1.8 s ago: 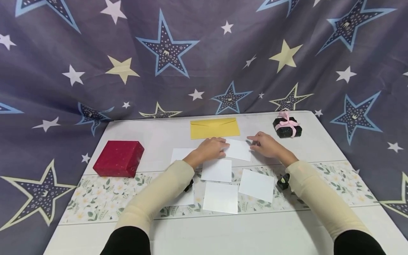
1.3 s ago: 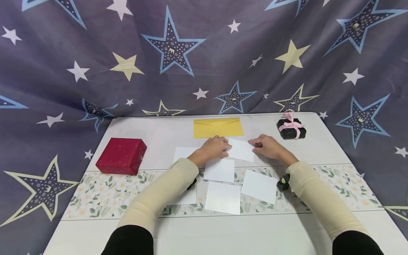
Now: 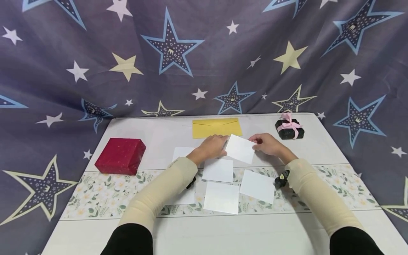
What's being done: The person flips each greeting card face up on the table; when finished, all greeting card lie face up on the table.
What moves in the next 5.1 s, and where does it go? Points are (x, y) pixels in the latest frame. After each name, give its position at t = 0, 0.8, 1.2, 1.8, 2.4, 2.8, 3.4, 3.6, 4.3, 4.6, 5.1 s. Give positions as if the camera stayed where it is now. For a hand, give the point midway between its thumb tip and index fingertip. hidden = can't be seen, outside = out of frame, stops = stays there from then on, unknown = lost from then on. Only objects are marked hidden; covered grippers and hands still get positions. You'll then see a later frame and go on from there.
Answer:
sunflower greeting card: (240, 149) (244, 143) (246, 141) (252, 146) (254, 148) stops
left hand: (224, 145) (226, 142) (228, 141) (235, 149) (240, 151) (241, 150) (241, 150) (239, 150) (240, 176) (240, 184) (241, 187)
right hand: (246, 144) (253, 137) (253, 140) (257, 144) (260, 146) (258, 147) (259, 147) (260, 150) (265, 169) (265, 177) (266, 182)

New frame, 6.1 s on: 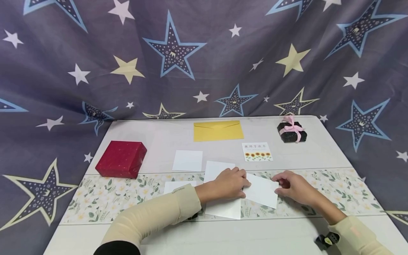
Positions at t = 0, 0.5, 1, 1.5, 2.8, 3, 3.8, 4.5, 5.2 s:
card with four red calligraphy characters: (261, 190) (261, 190) (261, 185) (261, 172) (266, 176) (267, 177) (267, 177) (268, 177) (265, 182)
left hand: (243, 191) (244, 189) (241, 178) (240, 172) (247, 169) (246, 179) (251, 178) (250, 179) (229, 168)
right hand: (268, 186) (268, 182) (269, 180) (273, 171) (273, 170) (273, 172) (272, 172) (271, 173) (256, 167)

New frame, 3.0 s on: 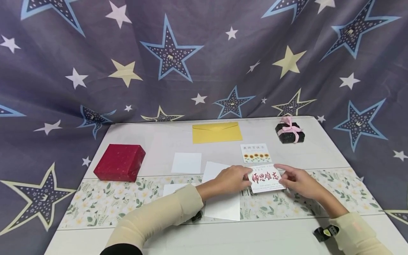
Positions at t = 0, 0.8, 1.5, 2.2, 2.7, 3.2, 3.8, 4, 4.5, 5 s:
card with six red calligraphy characters: (213, 170) (213, 170) (213, 170) (213, 170) (213, 170) (219, 175) (219, 175) (218, 175) (219, 174) (220, 165)
left hand: (245, 181) (250, 179) (249, 180) (227, 169) (207, 168) (204, 175) (204, 177) (204, 176) (204, 173) (201, 164)
right hand: (272, 173) (270, 173) (270, 174) (254, 168) (237, 167) (228, 168) (227, 169) (227, 169) (227, 167) (228, 157)

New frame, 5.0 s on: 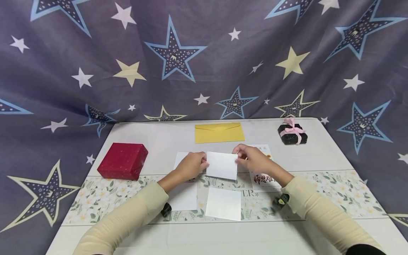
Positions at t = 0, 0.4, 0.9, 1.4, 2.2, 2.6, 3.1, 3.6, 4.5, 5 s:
card with six red calligraphy characters: (222, 165) (223, 156) (225, 149) (226, 151) (225, 156) stops
left hand: (203, 163) (205, 156) (207, 149) (213, 152) (213, 157) (213, 156) (213, 157) (213, 156) (209, 191) (208, 199)
right hand: (230, 157) (234, 153) (233, 148) (232, 150) (230, 154) (229, 155) (229, 155) (231, 152) (234, 181) (235, 191)

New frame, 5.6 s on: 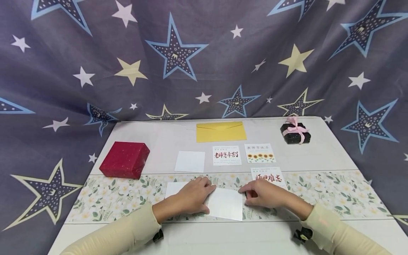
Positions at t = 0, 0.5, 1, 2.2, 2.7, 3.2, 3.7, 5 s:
plum blossom greeting card: (226, 203) (226, 203) (226, 203) (230, 172) (231, 174) (232, 178) (232, 179) (229, 181)
left hand: (210, 198) (210, 199) (209, 199) (213, 167) (216, 172) (218, 177) (218, 179) (199, 164)
right hand: (237, 197) (237, 195) (236, 195) (242, 169) (238, 175) (237, 177) (237, 179) (226, 160)

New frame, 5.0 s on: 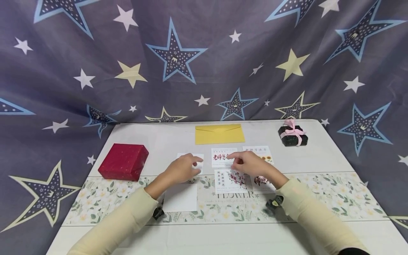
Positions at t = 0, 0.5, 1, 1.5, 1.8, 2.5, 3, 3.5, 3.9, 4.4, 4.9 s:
pink flower greeting card: (193, 159) (193, 159) (189, 165) (190, 164) (189, 164) (189, 165) (190, 166) (191, 158) (191, 151) (193, 152) (193, 157)
left hand: (198, 165) (178, 164) (173, 164) (172, 163) (173, 163) (173, 162) (174, 162) (172, 162) (174, 149) (178, 149) (180, 154)
right hand: (224, 162) (208, 156) (200, 156) (200, 158) (199, 158) (197, 159) (198, 158) (196, 150) (199, 145) (197, 152) (196, 157)

